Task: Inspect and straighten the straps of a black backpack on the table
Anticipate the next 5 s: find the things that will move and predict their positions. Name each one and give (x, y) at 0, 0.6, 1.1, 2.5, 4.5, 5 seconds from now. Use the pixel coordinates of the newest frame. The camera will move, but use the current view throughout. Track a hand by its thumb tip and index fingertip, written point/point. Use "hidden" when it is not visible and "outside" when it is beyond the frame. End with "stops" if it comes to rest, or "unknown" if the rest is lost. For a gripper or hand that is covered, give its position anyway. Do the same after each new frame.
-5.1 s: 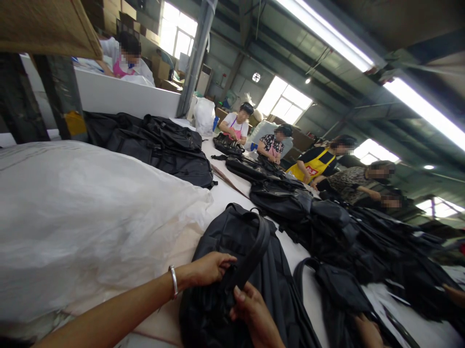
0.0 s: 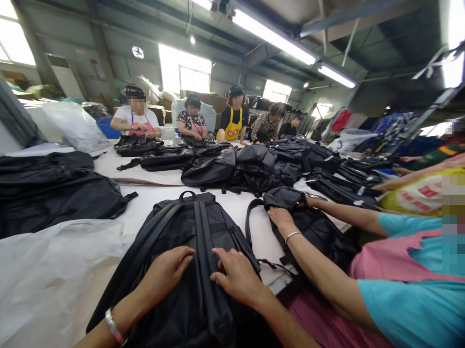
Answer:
black backpack with shoulder straps: (182, 266) (196, 246) (192, 246) (187, 260) hidden (189, 252)
left hand: (192, 257)/(196, 258) (236, 237)/(244, 242) (234, 206)/(238, 214) (232, 207)/(239, 213) unknown
right hand: (215, 278)/(212, 253) (228, 190)/(232, 185) (236, 224)/(234, 219) unknown

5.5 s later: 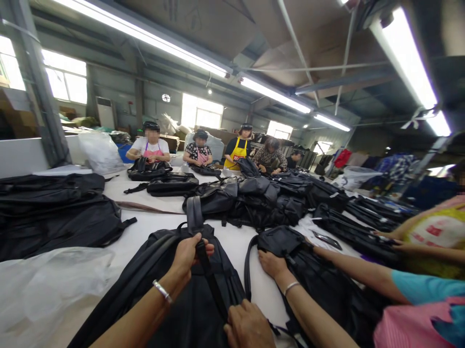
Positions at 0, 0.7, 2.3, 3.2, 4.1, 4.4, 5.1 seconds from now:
black backpack with shoulder straps: (178, 295) (178, 287) (190, 256) (171, 293) (170, 284) (145, 307) outside
left hand: (202, 235)/(207, 241) (201, 252)/(204, 257) (201, 251)/(204, 259) (194, 254)/(199, 265) (198, 258)/(201, 270) (157, 296)/(162, 278) (85, 330)/(92, 332)
right hand: (245, 277)/(245, 284) (234, 312)/(235, 314) (199, 287)/(200, 300) (196, 300)/(201, 309) unknown

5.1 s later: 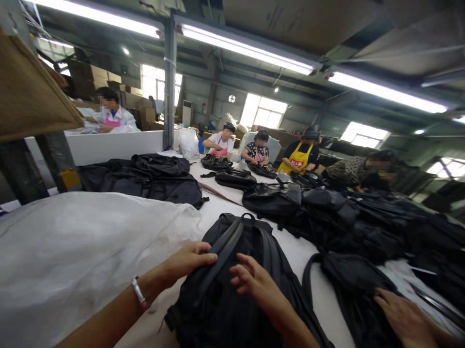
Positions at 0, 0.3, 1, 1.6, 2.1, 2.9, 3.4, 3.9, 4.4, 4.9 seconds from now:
black backpack with shoulder straps: (236, 285) (240, 283) (238, 272) (237, 282) (237, 283) (233, 284) (233, 282) (231, 276) stops
left hand: (219, 258)/(217, 262) (237, 241)/(243, 252) (233, 271)/(229, 279) (227, 271)/(227, 277) (228, 275)/(228, 282) (227, 271)/(221, 281) (230, 266)/(222, 280) (226, 269)/(222, 276) (211, 291)/(227, 259) (213, 291)/(227, 255)
right hand: (240, 262)/(236, 258) (249, 225)/(240, 230) (270, 197)/(258, 203) (250, 227)/(247, 231) (241, 243)/(241, 249) (235, 244)/(237, 244) (253, 234)/(252, 231) (264, 237)/(261, 237) (267, 234)/(264, 235) (266, 234)/(264, 235)

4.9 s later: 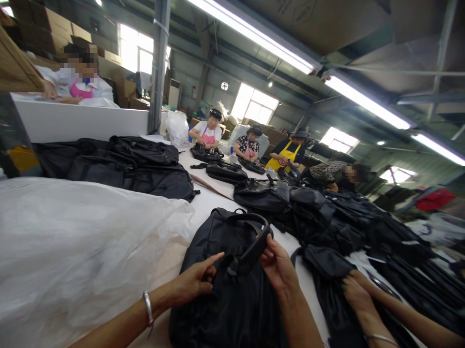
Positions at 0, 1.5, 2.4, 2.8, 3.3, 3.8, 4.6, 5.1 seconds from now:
black backpack with shoulder straps: (232, 280) (233, 281) (246, 291) (250, 293) (249, 294) (253, 292) (254, 291) (252, 294)
left hand: (213, 293)/(225, 255) (217, 274)/(215, 268) (222, 275)/(216, 285) (229, 271)/(223, 282) (227, 276)/(222, 281) (230, 270)/(226, 276) (224, 273)/(222, 284) (224, 288)/(223, 292)
right hand: (269, 235)/(265, 236) (231, 254)/(231, 259) unknown

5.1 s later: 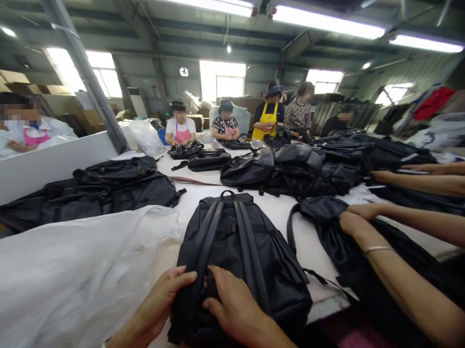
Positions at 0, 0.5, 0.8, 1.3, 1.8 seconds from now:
black backpack with shoulder straps: (236, 266) (228, 254) (219, 256) (222, 255) (230, 259)
left hand: (201, 271)/(206, 274) (218, 294)/(219, 294) (222, 298)/(223, 287) (223, 297)/(225, 290) (223, 297)/(224, 291)

